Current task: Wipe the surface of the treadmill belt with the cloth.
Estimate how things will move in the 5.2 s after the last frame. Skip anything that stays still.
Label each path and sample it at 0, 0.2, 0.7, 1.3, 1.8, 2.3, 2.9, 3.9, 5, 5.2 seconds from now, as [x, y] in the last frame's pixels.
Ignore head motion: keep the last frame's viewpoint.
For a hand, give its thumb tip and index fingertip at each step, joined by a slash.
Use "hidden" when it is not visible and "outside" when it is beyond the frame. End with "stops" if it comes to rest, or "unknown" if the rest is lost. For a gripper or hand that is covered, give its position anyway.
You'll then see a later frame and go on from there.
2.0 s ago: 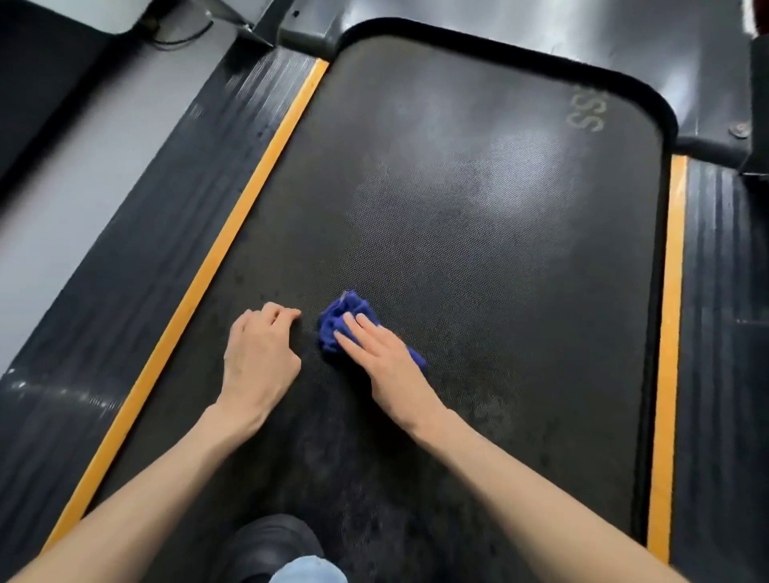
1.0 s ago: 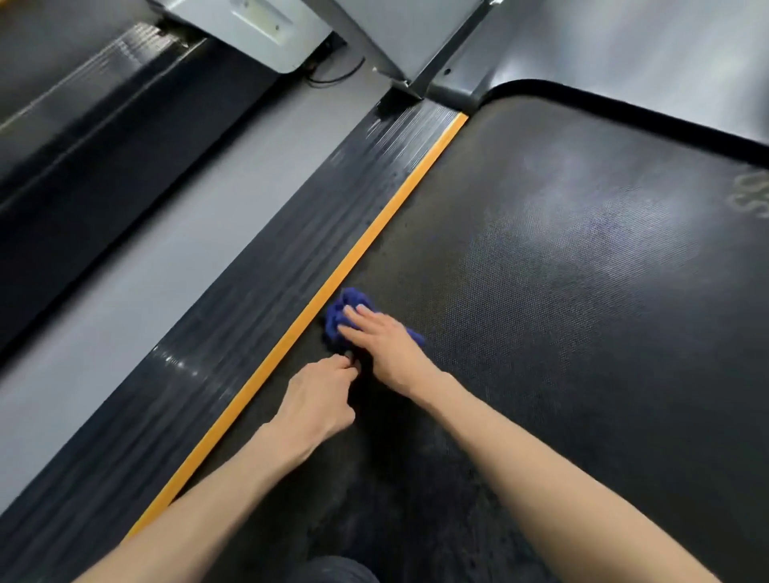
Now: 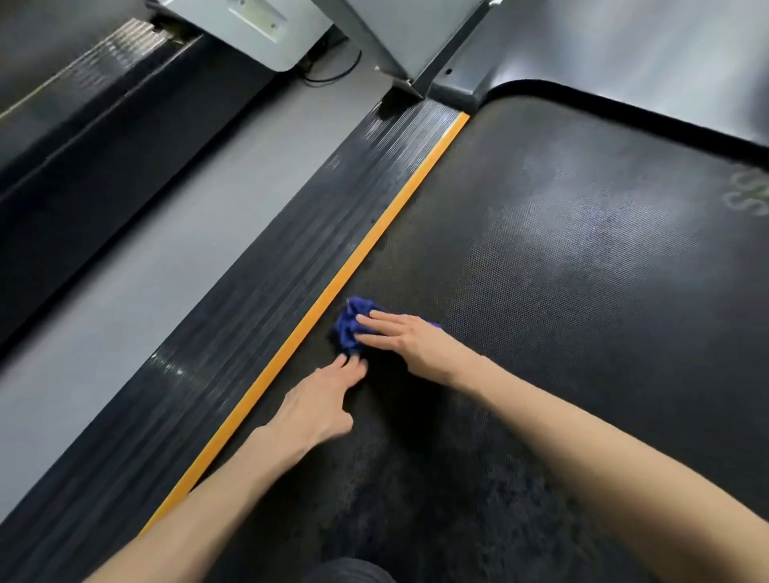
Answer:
blue cloth: [358, 325] [433, 259] [409, 251] [408, 305] [441, 345] [523, 350] [450, 379] [477, 382] [585, 469] [735, 380]
left hand: [341, 407]/[371, 347] [333, 409]/[369, 351] [338, 405]/[369, 353] [332, 407]/[367, 351] [339, 382]/[368, 351] [371, 390]/[396, 364] [387, 379]/[405, 365] [387, 401]/[412, 377] [489, 417]/[513, 408] [502, 409]/[517, 403]
right hand: [404, 348]/[358, 332] [435, 293]/[429, 255] [414, 275]/[397, 242] [431, 349]/[404, 316] [470, 408]/[436, 359] [525, 411]/[517, 360] [466, 431]/[448, 390] [485, 435]/[469, 395] [632, 545]/[587, 481] [752, 440]/[726, 384]

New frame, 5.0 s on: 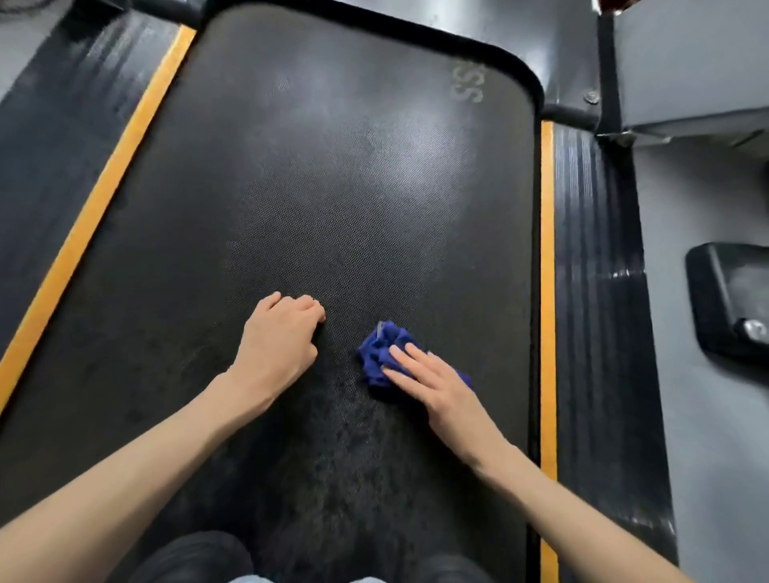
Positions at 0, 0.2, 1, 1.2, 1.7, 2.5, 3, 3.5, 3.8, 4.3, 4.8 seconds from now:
blue cloth: [388, 353] [479, 240] [461, 252] [436, 343] [420, 416] [443, 323] [417, 329] [363, 357] [321, 368] [373, 298] [457, 349]
left hand: [291, 344]/[315, 327] [299, 332]/[316, 321] [304, 325]/[328, 307] [304, 324]/[326, 310] [302, 331]/[320, 314] [292, 338]/[316, 311] [290, 339]/[314, 307] [239, 359]/[274, 343] [217, 368]/[246, 352] [230, 350]/[247, 359] [282, 362]/[306, 315]
right hand: [433, 396]/[390, 363] [498, 282]/[476, 246] [491, 301]/[459, 265] [477, 381]/[435, 352] [462, 450]/[420, 424] [473, 360]/[444, 337] [452, 358]/[423, 341] [414, 378]/[375, 365] [354, 409]/[323, 386] [398, 342]/[371, 311] [471, 390]/[452, 342]

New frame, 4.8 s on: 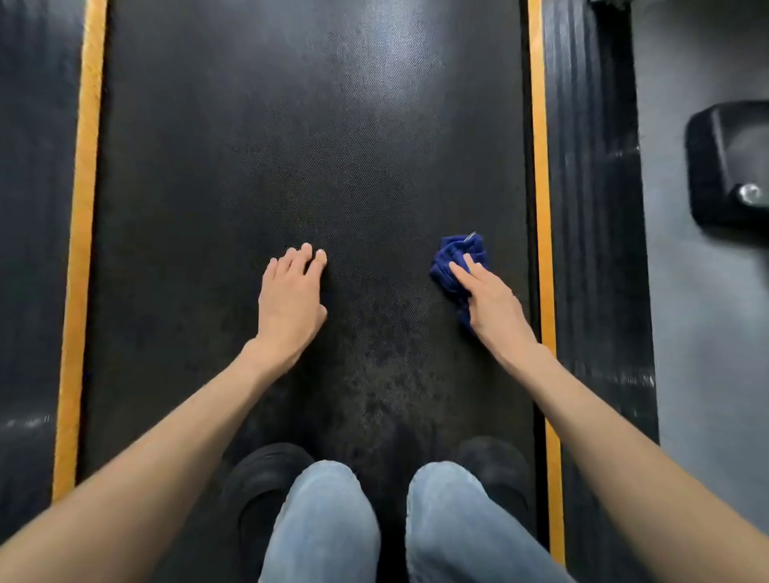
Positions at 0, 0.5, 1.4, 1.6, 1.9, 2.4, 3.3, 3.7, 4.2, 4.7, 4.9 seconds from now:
blue cloth: [460, 263] [458, 243] [332, 342] [422, 253] [314, 350] [371, 321] [435, 275] [449, 320] [481, 331] [486, 342] [486, 304]
left hand: [304, 302]/[315, 256] [291, 281]/[312, 257] [242, 367]/[276, 307] [240, 367]/[275, 306] [253, 365]/[275, 305] [267, 355]/[275, 306] [258, 354]/[276, 303] [269, 359]/[277, 304] stops
right hand: [477, 298]/[455, 258] [450, 265]/[458, 235] [365, 373]/[327, 348] [432, 294]/[419, 253] [351, 378]/[314, 351] [408, 350]/[371, 325] [449, 312]/[430, 275] [475, 353]/[450, 321] [483, 371]/[478, 328] [482, 381]/[483, 337] [494, 339]/[485, 295]

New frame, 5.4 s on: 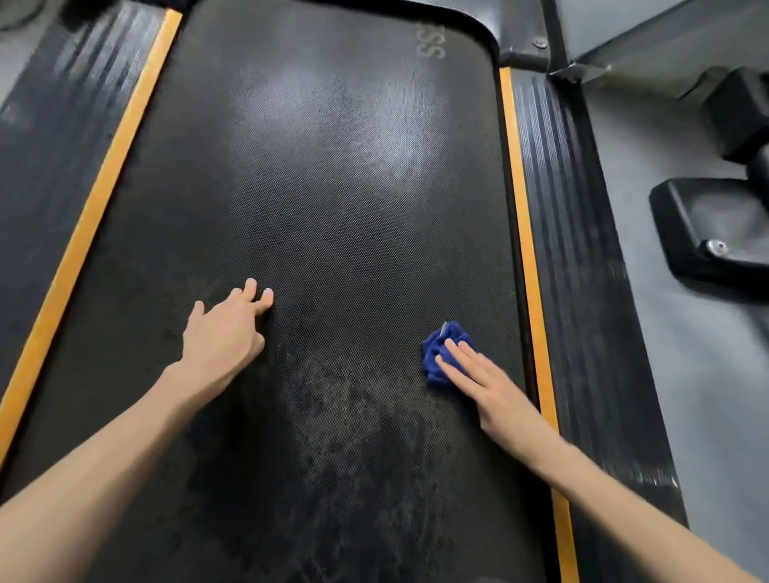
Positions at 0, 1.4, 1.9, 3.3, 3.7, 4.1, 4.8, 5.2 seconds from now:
blue cloth: [448, 352] [401, 365] [402, 371] [453, 272] [357, 259] [201, 333] [229, 209] [186, 212]
left hand: [246, 331]/[269, 285] [244, 335]/[268, 285] [244, 328]/[265, 284] [234, 347]/[254, 282] [165, 380]/[159, 316] [123, 405]/[117, 341] [133, 411]/[122, 338] [129, 414]/[125, 336]
right hand: [480, 395]/[443, 354] [433, 404]/[397, 369] [433, 404]/[400, 371] [445, 306]/[445, 267] [382, 295]/[354, 257] [264, 336]/[198, 327] [239, 246]/[220, 200] [206, 243]/[172, 197]

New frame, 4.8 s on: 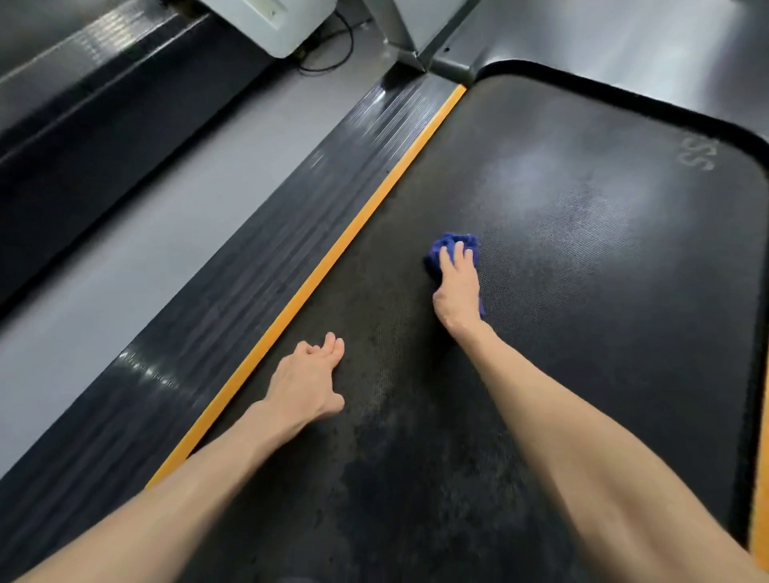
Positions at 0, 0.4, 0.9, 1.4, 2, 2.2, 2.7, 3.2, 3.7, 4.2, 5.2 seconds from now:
blue cloth: [453, 256] [419, 246] [390, 250] [448, 271] [366, 307] [451, 315] [454, 358] [431, 374] [427, 377] [408, 363] [549, 374]
left hand: [332, 391]/[343, 329] [329, 393]/[346, 329] [321, 387]/[344, 326] [339, 384]/[344, 330] [323, 384]/[345, 326] [319, 387]/[344, 330] [300, 410]/[322, 358] [296, 407]/[323, 356] [302, 398]/[323, 354] [309, 404]/[324, 354] [317, 410]/[315, 367]
right hand: [447, 288]/[448, 246] [421, 276]/[414, 232] [392, 283]/[383, 249] [451, 315]/[443, 283] [384, 347]/[357, 314] [466, 359]/[450, 320] [468, 413]/[450, 368] [448, 427]/[428, 387] [444, 425]/[426, 388] [408, 386]/[415, 347] [531, 406]/[557, 361]

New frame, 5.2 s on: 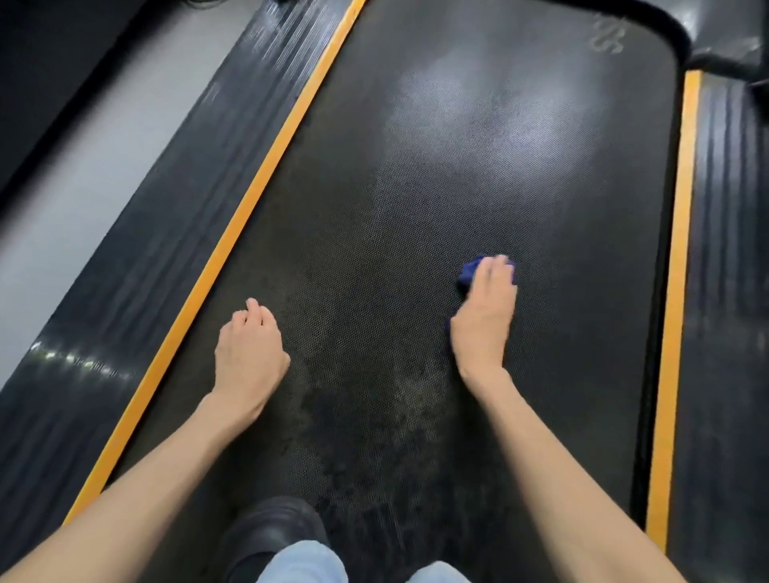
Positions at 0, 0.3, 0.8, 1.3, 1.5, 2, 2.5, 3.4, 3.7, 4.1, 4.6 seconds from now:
blue cloth: [483, 274] [344, 285] [292, 243] [296, 220] [258, 275] [255, 285] [249, 286] [278, 258] [314, 252] [239, 362] [218, 362]
left hand: [264, 350]/[255, 311] [238, 349]/[256, 303] [191, 374]/[218, 326] [207, 366]/[222, 336] [212, 367]/[223, 332] [213, 380]/[222, 327] [224, 382]/[220, 327] [222, 378]/[221, 325] [214, 389]/[220, 327] [196, 401]/[210, 353] [199, 419]/[214, 369]
right hand: [470, 308]/[488, 260] [365, 301]/[336, 265] [301, 252]/[299, 252] [316, 244]/[290, 225] [286, 296]/[252, 278] [288, 313]/[249, 294] [274, 313]/[231, 282] [299, 292]/[272, 270] [339, 277]/[312, 256] [278, 392]/[235, 383] [251, 392]/[197, 373]

